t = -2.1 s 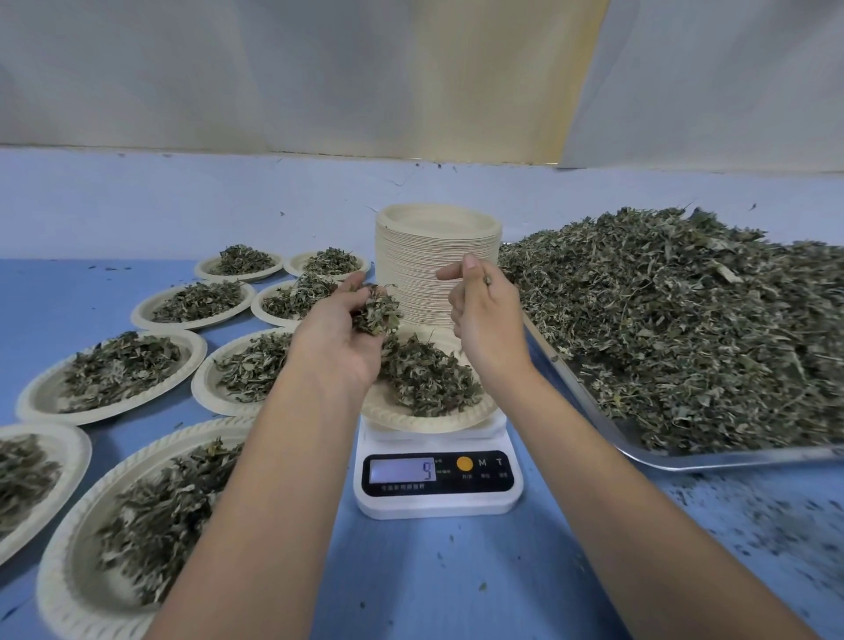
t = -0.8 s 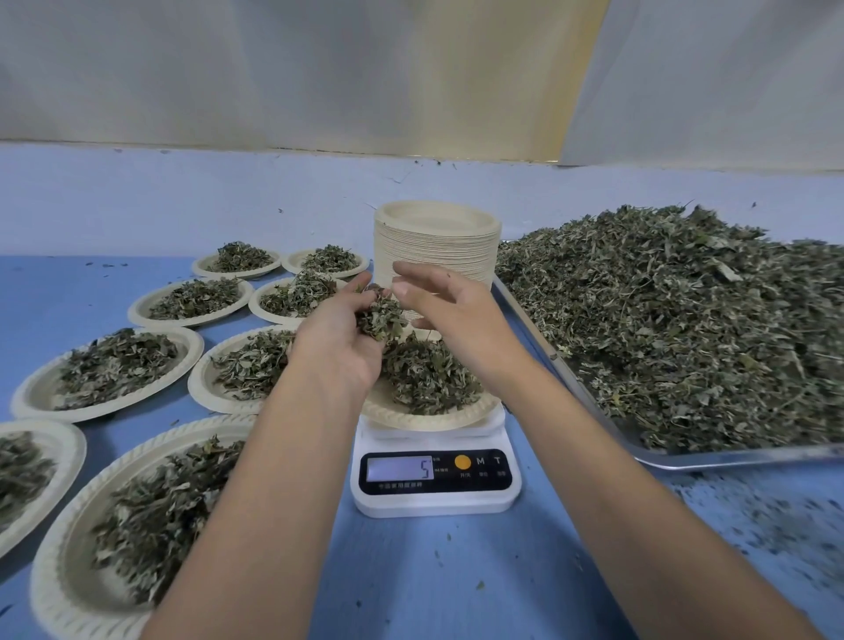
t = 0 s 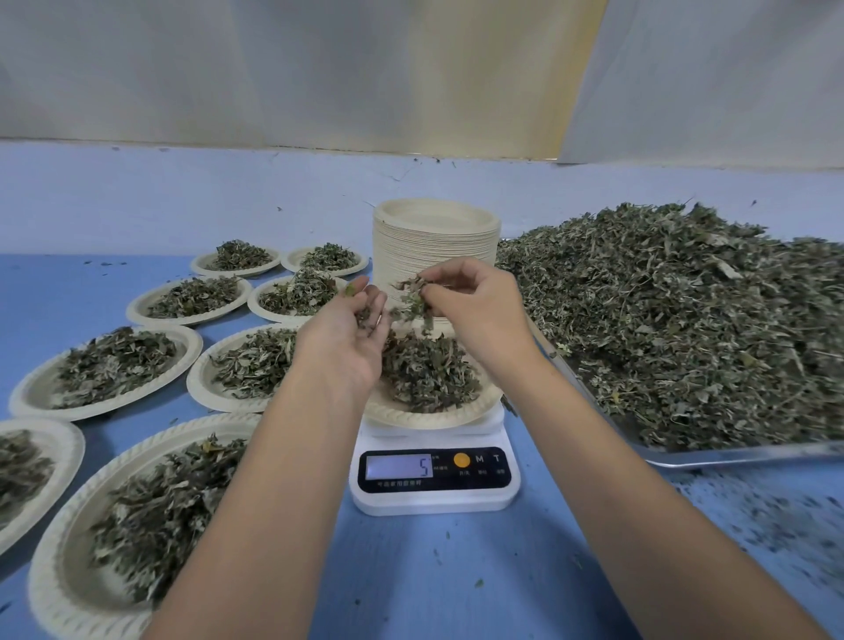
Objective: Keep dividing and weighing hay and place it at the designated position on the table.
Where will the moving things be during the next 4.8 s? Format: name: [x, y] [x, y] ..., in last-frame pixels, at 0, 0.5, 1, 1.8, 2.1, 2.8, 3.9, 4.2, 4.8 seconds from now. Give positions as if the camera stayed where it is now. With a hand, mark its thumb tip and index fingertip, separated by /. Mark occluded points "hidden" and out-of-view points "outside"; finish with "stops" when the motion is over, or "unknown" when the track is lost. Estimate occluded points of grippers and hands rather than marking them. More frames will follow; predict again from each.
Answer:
handful of hay: [365, 310] [354, 307] [351, 308] [392, 290] [387, 295] [376, 308] hidden hidden hidden
left hand: [369, 297]/[379, 277] [363, 292]/[369, 272] [360, 291]/[367, 271] [389, 274]/[402, 266] [402, 277]/[419, 267] [357, 271]/[380, 263] [443, 260]/[467, 259] [562, 286]/[585, 285] [618, 332]/[639, 343]
right hand: [422, 292]/[418, 278] [424, 288]/[422, 277] [434, 262]/[437, 251] [386, 298]/[385, 272] [402, 298]/[396, 279] [428, 277]/[434, 268] [466, 260]/[444, 260] [578, 283]/[562, 278] [624, 307]/[614, 278]

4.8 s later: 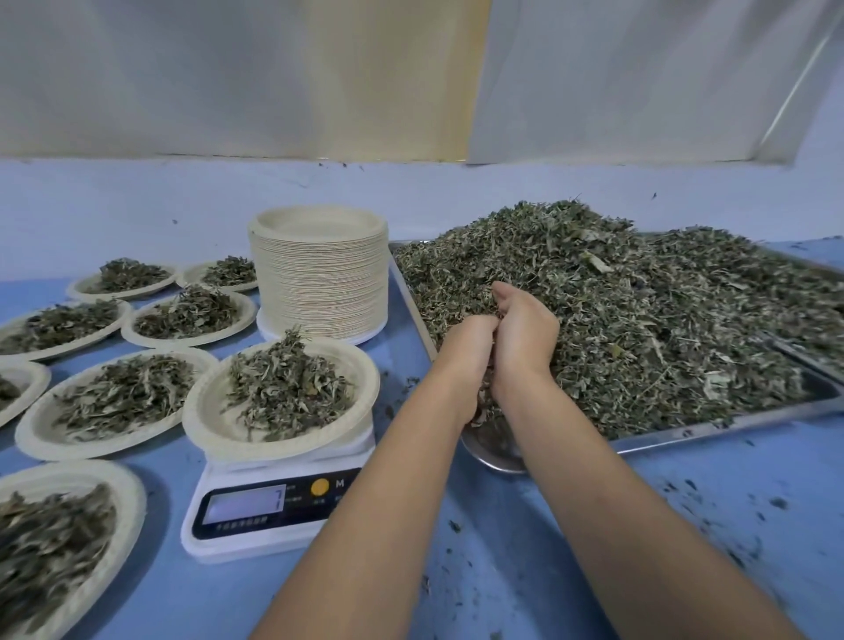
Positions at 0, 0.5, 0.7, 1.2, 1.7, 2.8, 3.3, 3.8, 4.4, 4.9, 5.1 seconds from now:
paper plate with hay: [282, 397] [282, 397] [282, 397] [282, 397] [282, 397] [14, 259] outside outside outside [1, 287] [1, 287]
left hand: [494, 333]/[508, 344] [488, 342]/[512, 345] [495, 337]/[522, 336] [290, 281]/[306, 258] [203, 352]/[210, 322] outside unknown
right hand: [503, 307]/[490, 279] [496, 308]/[484, 296] [496, 307]/[484, 297] [412, 286]/[391, 284] [364, 328]/[358, 312] [135, 264]/[131, 268] [81, 250]/[72, 261] [48, 264]/[18, 264] [65, 271]/[28, 265] [56, 270]/[16, 264] [37, 256]/outside

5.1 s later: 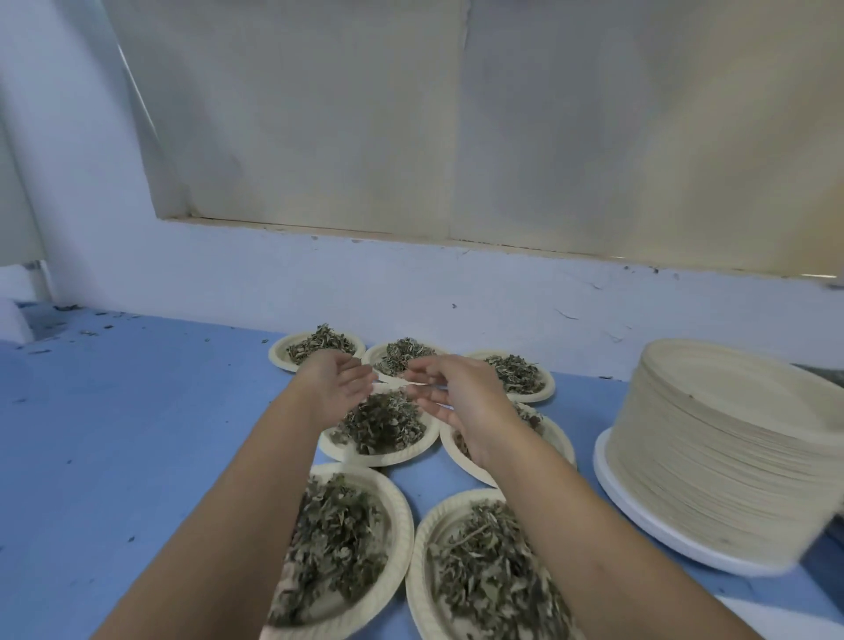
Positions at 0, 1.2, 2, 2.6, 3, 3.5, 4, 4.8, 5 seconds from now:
paper plate: [749, 385] [790, 389] outside outside outside outside stops
left hand: [351, 362]/[369, 364] [715, 505]/[757, 492] [701, 528]/[742, 514] [722, 602]/[725, 613] [688, 616]/outside [636, 591]/[650, 633] outside outside outside
right hand: [427, 371]/[406, 364] [784, 432]/[723, 408] [807, 410]/[754, 372] outside outside outside outside outside outside

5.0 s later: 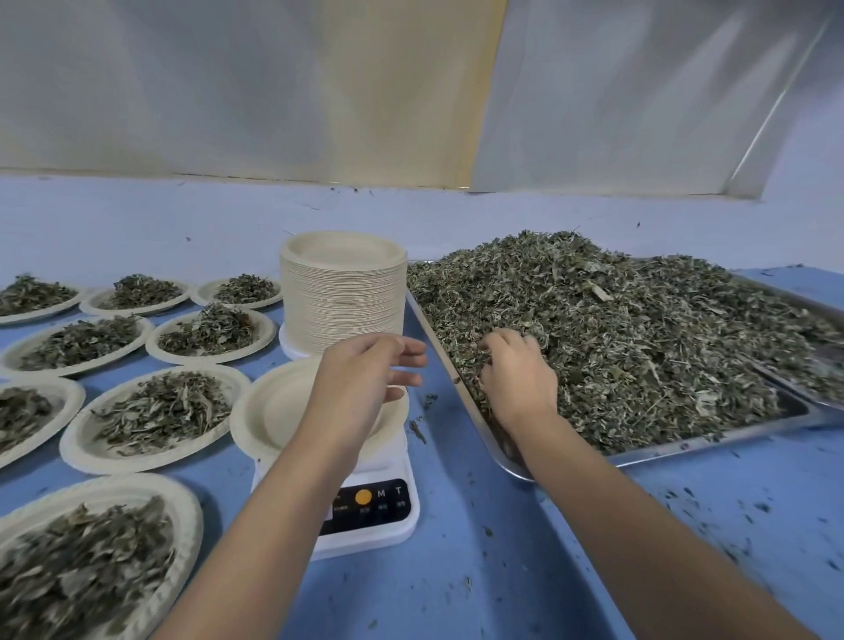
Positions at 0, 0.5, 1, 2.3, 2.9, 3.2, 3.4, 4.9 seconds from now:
handful of hay: hidden hidden [488, 336] [297, 351] [279, 332] [276, 331] [274, 323] [297, 340]
left hand: [395, 342]/[425, 347] [391, 343]/[420, 351] [378, 342]/[407, 348] [299, 350]/[303, 344] [266, 324]/[253, 311] [267, 323]/[258, 314] [268, 315]/[264, 304] [287, 329]/[295, 318]
right hand: [493, 356]/[485, 336] [462, 377]/[457, 363] [483, 331]/[474, 322] [290, 371]/[291, 290] [297, 353]/[308, 310] [337, 343]/[313, 321] [334, 344]/[313, 326] [314, 332]/[311, 320]

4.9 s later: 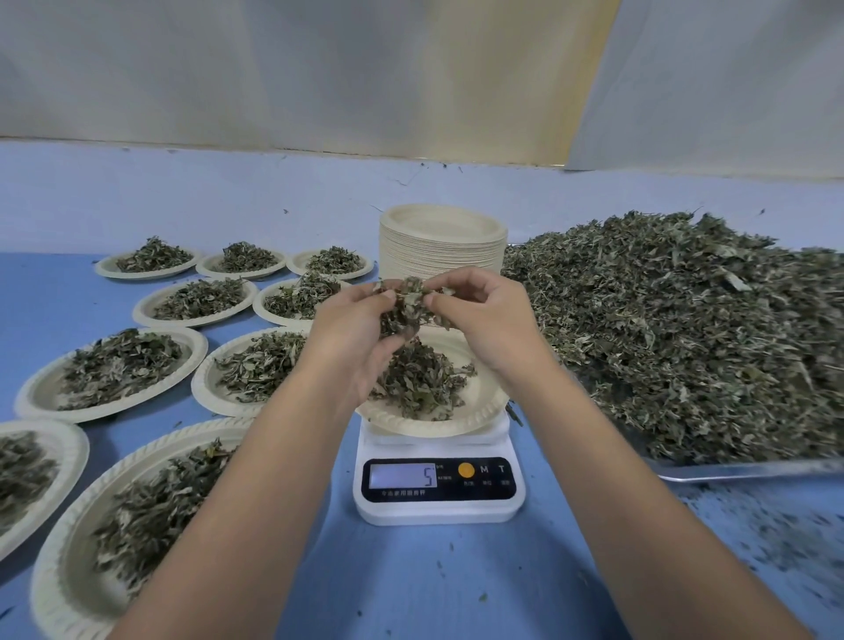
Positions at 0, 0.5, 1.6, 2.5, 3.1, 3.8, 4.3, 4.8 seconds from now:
handful of hay: [406, 306] [390, 302] [406, 306] [386, 311] [392, 312] [415, 317] [434, 328] [436, 375]
left hand: [395, 295]/[405, 285] [384, 288]/[396, 275] [397, 291]/[409, 279] [382, 290]/[400, 282] [388, 289]/[406, 282] [415, 295]/[437, 288] [424, 298]/[451, 288] [442, 297]/[456, 287]
right hand: [424, 299]/[424, 287] [442, 306]/[439, 310] [397, 313]/[397, 283] [440, 292]/[440, 287] [416, 300]/[414, 289] [416, 309]/[420, 297] [444, 309]/[444, 307] [455, 301]/[442, 311]

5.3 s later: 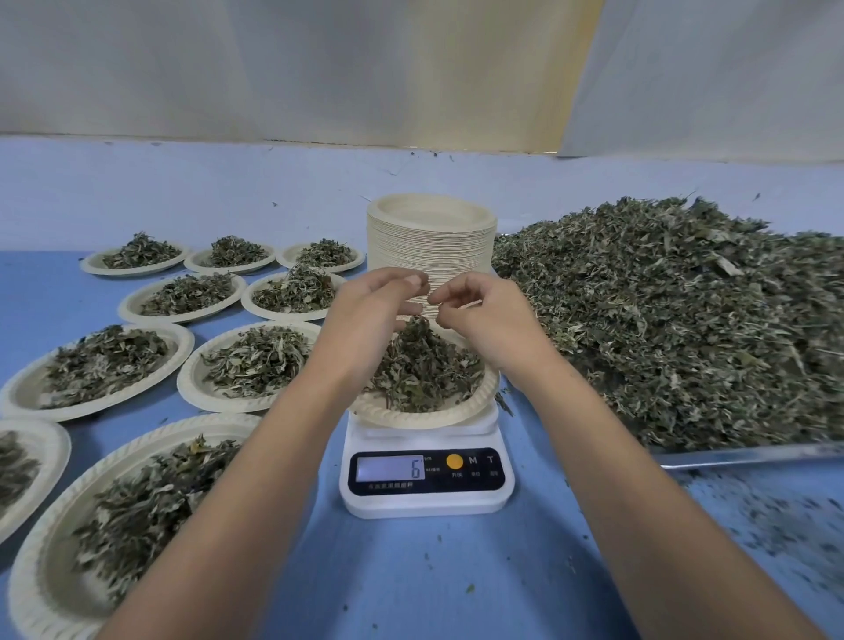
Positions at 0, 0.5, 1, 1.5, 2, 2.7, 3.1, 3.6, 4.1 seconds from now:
paper plate: [425, 376] [425, 376] [425, 376] [425, 376] [425, 376] [425, 376] [425, 376] [425, 376] [404, 350]
handful of hay: [423, 362] [423, 362] [423, 362] [423, 362] [423, 362] [423, 362] [423, 362] [423, 362] [405, 342]
left hand: [415, 276]/[434, 275] [418, 299]/[436, 279] [502, 289]/[529, 282] [475, 298]/[505, 290] [468, 298]/[497, 290] [335, 273]/[364, 256] [312, 298]/[335, 270] [327, 327]/[338, 315] [321, 334]/[313, 307]
right hand: [434, 310]/[427, 302] [444, 307]/[433, 300] [563, 327]/[559, 311] [566, 349]/[539, 353] [557, 319]/[544, 315] [411, 280]/[409, 281] [483, 292]/[462, 280] [488, 320]/[470, 302] [463, 301]/[454, 276]

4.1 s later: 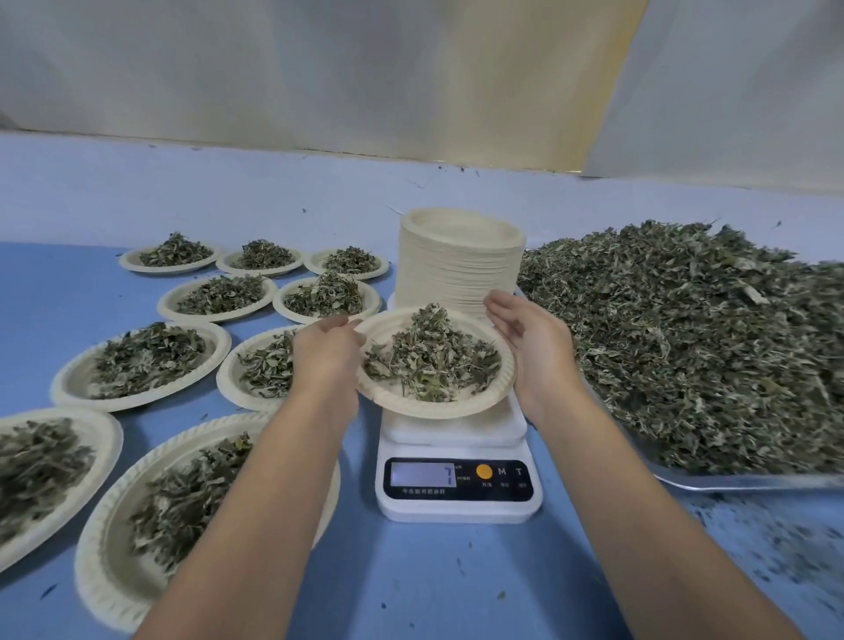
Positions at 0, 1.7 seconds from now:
right hand: [495, 318]/[488, 294] [220, 273]/[219, 274]

